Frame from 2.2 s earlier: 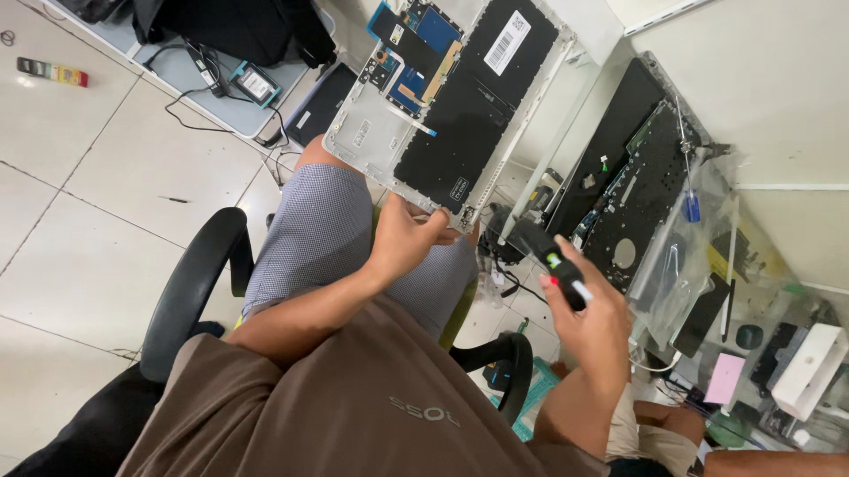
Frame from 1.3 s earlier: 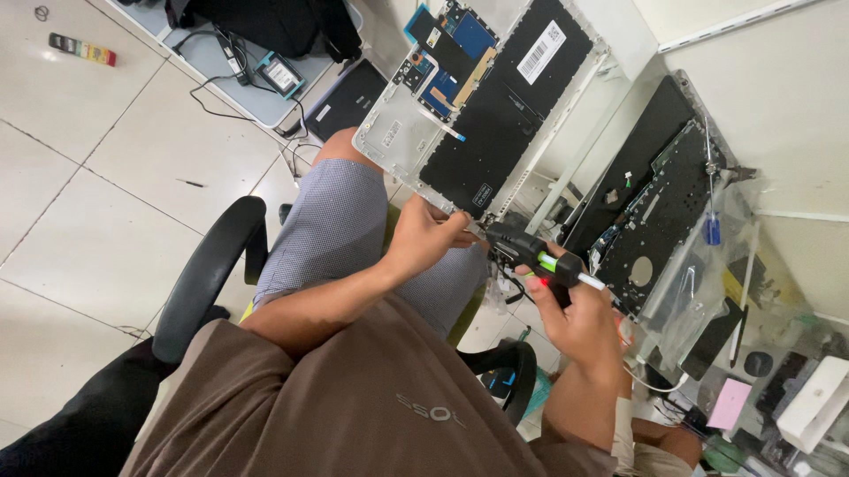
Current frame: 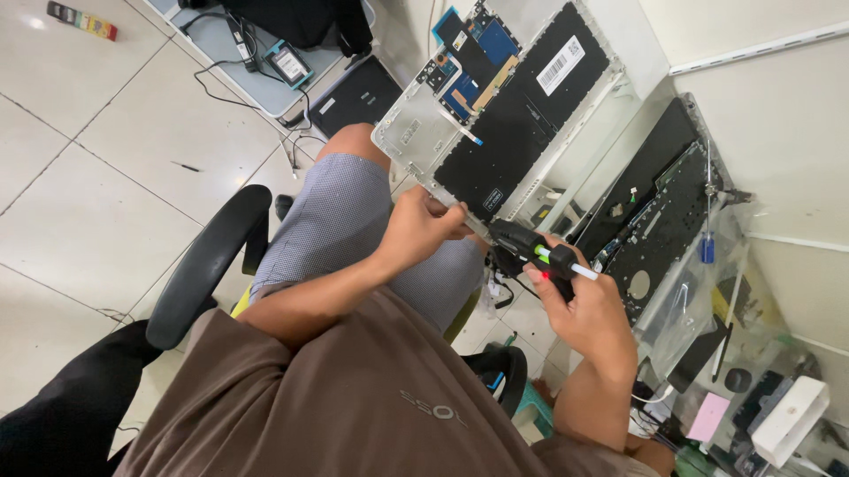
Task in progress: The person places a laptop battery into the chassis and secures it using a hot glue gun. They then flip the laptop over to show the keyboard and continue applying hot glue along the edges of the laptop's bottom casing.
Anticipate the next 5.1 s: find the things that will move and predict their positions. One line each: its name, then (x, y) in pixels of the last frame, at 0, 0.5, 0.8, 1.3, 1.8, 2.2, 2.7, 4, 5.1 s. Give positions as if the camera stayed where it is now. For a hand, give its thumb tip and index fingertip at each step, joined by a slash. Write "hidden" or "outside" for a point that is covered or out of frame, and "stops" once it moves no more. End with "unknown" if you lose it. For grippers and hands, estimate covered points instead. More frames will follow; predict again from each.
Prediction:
black hot glue gun: (533, 248) (528, 240) (523, 241) (523, 239) (526, 237) (526, 236) (522, 226) (515, 224) (506, 215)
left hand: (460, 217)/(453, 206) (461, 220)/(457, 211) (461, 219)/(456, 210) (461, 221)/(457, 205) (462, 219)/(458, 206) (450, 218)/(445, 205) (453, 218)/(445, 205) (444, 205)/(437, 189) (444, 206)/(437, 190)
right hand: (539, 288)/(546, 252) (532, 277)/(541, 245) (528, 278)/(537, 243) (529, 276)/(537, 243) (531, 276)/(541, 245) (531, 277)/(540, 245) (522, 268)/(527, 248) (518, 260)/(524, 228) (509, 249)/(517, 213)

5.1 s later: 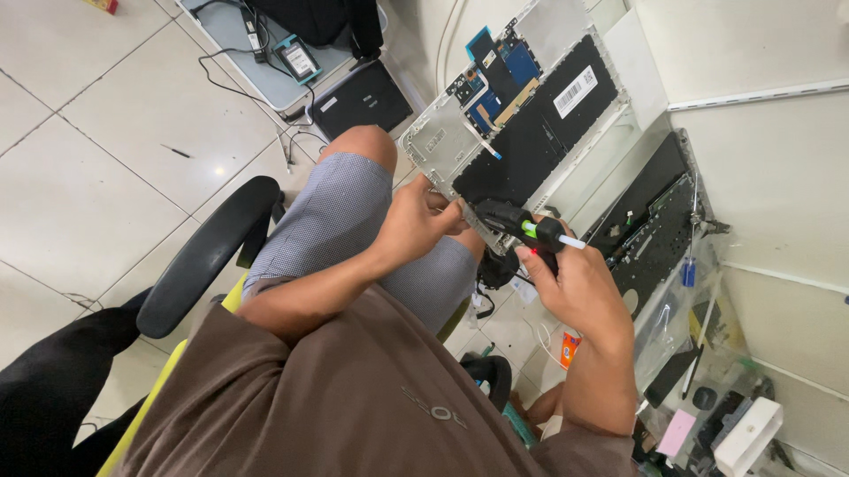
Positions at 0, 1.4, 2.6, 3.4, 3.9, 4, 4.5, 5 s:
black hot glue gun: (521, 225) (515, 212) (508, 200) (504, 192) (523, 186) (523, 184) (516, 184) (514, 185)
right hand: (523, 259)/(532, 224) (525, 249)/(528, 220) (522, 236)/(524, 209) (523, 227)/(529, 211) (527, 217)/(529, 206) (528, 215)/(529, 207) (521, 212)/(527, 206) (534, 219)/(537, 187)

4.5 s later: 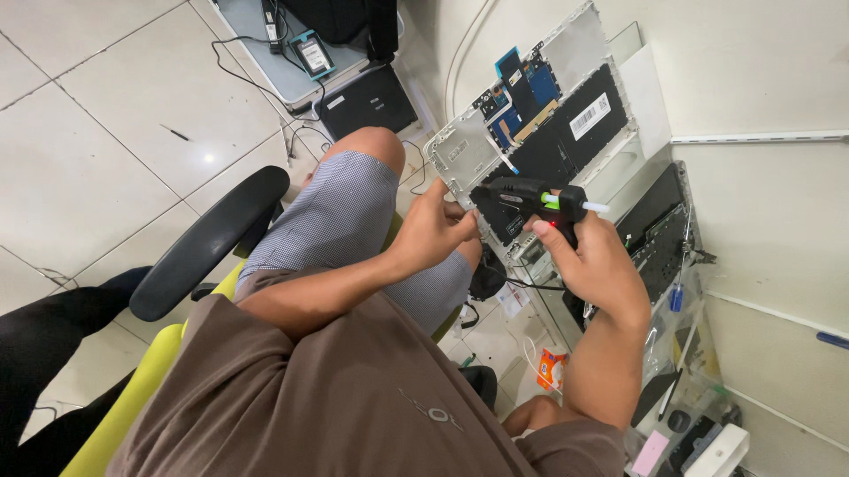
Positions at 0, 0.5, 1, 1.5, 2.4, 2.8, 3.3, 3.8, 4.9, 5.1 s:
black hot glue gun: (536, 200) (530, 201) (540, 194) (551, 188) (544, 187) (546, 183) (553, 179) (566, 175) (554, 169) (554, 171)
left hand: (474, 222)/(466, 201) (468, 222)/(463, 201) (470, 220)/(463, 198) (469, 221)/(460, 197) (469, 222)/(460, 198) (474, 236)/(421, 170) (495, 248)/(493, 203) (484, 246)/(494, 195) (477, 242)/(493, 197) (473, 242)/(493, 196)
right hand: (539, 228)/(543, 222) (547, 234)/(551, 204) (543, 221)/(549, 234) (553, 217)/(557, 222) (548, 212)/(557, 226) (549, 212)/(562, 222) (550, 209)/(561, 210) (565, 208)/(574, 219) (561, 203)/(565, 206) (563, 204)/(571, 214)

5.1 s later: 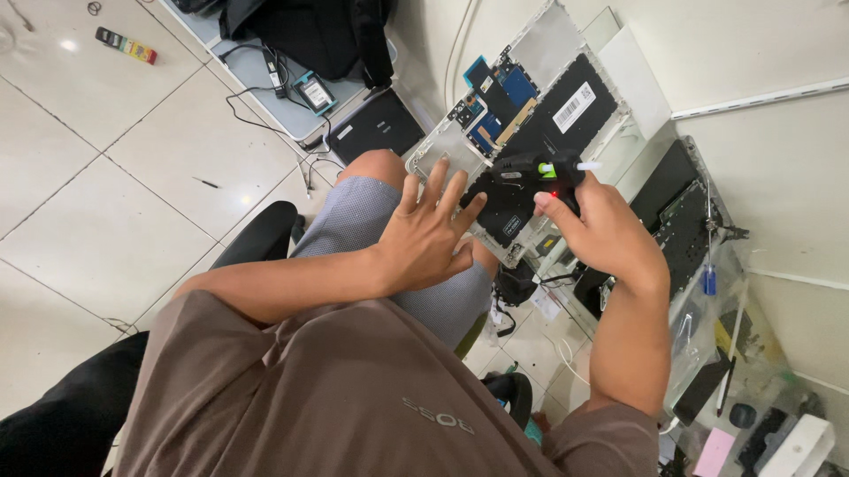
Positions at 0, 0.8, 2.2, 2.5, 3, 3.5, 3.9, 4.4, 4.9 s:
black hot glue gun: (535, 172) (525, 174) (566, 161) (564, 158) (560, 156) (553, 156) (543, 146) (557, 148) (555, 144)
silver laptop top case with black keyboard backing: (519, 135) (519, 139) (521, 134) (522, 135) (520, 132) (524, 128) (532, 128) stops
right hand: (547, 203)/(559, 211) (550, 205)/(550, 195) (567, 190)/(563, 197) (563, 182)/(562, 191) (559, 181)/(561, 197) (560, 182)/(559, 187) (559, 183)/(555, 179) (568, 182)/(571, 188) (562, 171)/(566, 178)

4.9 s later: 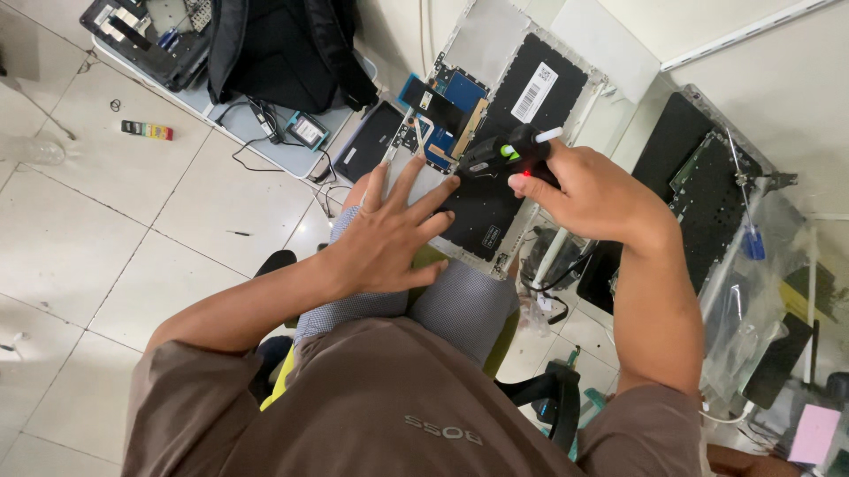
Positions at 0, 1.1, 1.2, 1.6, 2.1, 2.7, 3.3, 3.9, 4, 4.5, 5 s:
black hot glue gun: (504, 152) (536, 141) (533, 141) (520, 139) (511, 139) (505, 141) (529, 134) (651, 110) (651, 111) (698, 114) (699, 115)
silver laptop top case with black keyboard backing: (480, 134) (483, 139) (485, 137) (482, 136) (481, 135) (481, 137) (486, 138) (503, 133) (510, 128) (516, 145) (526, 138)
left hand: (443, 271)/(446, 230) (454, 260)/(454, 220) (452, 258)/(455, 220) (449, 259)/(458, 219) (443, 266)/(451, 222) (442, 268)/(450, 221) (462, 256)/(473, 202) (476, 271)/(490, 184) (476, 271)/(497, 180) (476, 272)/(497, 194) (489, 274)/(513, 183)
right hand: (515, 181)/(527, 183) (543, 166)/(550, 175) (540, 165)/(549, 174) (530, 164)/(542, 173) (527, 171)/(533, 175) (532, 178)/(537, 177) (545, 162)/(547, 168) (646, 152)/(626, 140) (648, 154)/(630, 119) (697, 154)/(677, 146) (694, 158)/(683, 117)

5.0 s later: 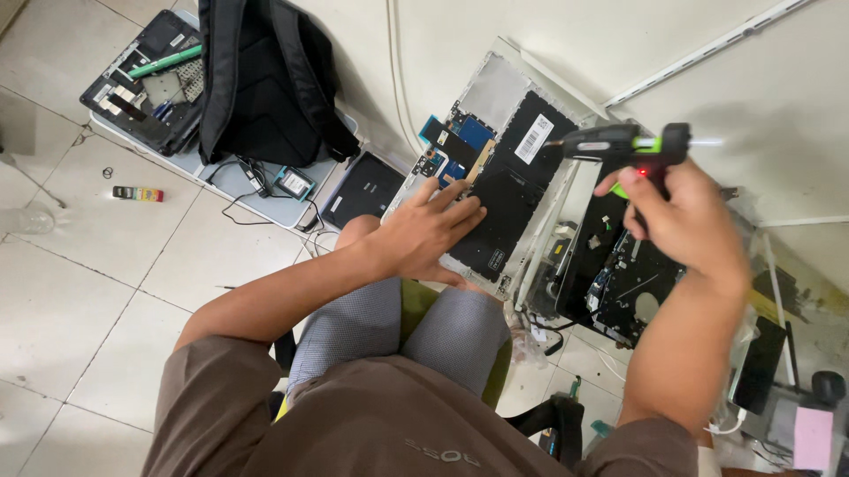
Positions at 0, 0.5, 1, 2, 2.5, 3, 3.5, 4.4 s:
black hot glue gun: (626, 144) (543, 153) (608, 279) (564, 157) (531, 153) (527, 152) (523, 155) (540, 136)
silver laptop top case with black keyboard backing: (490, 175) (488, 169) (486, 167) (487, 167) (486, 160) stops
left hand: (470, 300)/(483, 215) (471, 296)/(481, 221) (469, 287)/(478, 215) (478, 305)/(480, 216) (498, 300)/(491, 203) (498, 299)/(489, 201) (497, 298)/(488, 201) (506, 261)/(494, 194)
right hand: (627, 179)/(615, 147) (547, 178)/(554, 185) (604, 309)/(592, 310) (572, 189)/(570, 184) (545, 179)/(540, 166) (541, 176)/(540, 173) (534, 179)/(545, 190) (548, 161)/(546, 179)

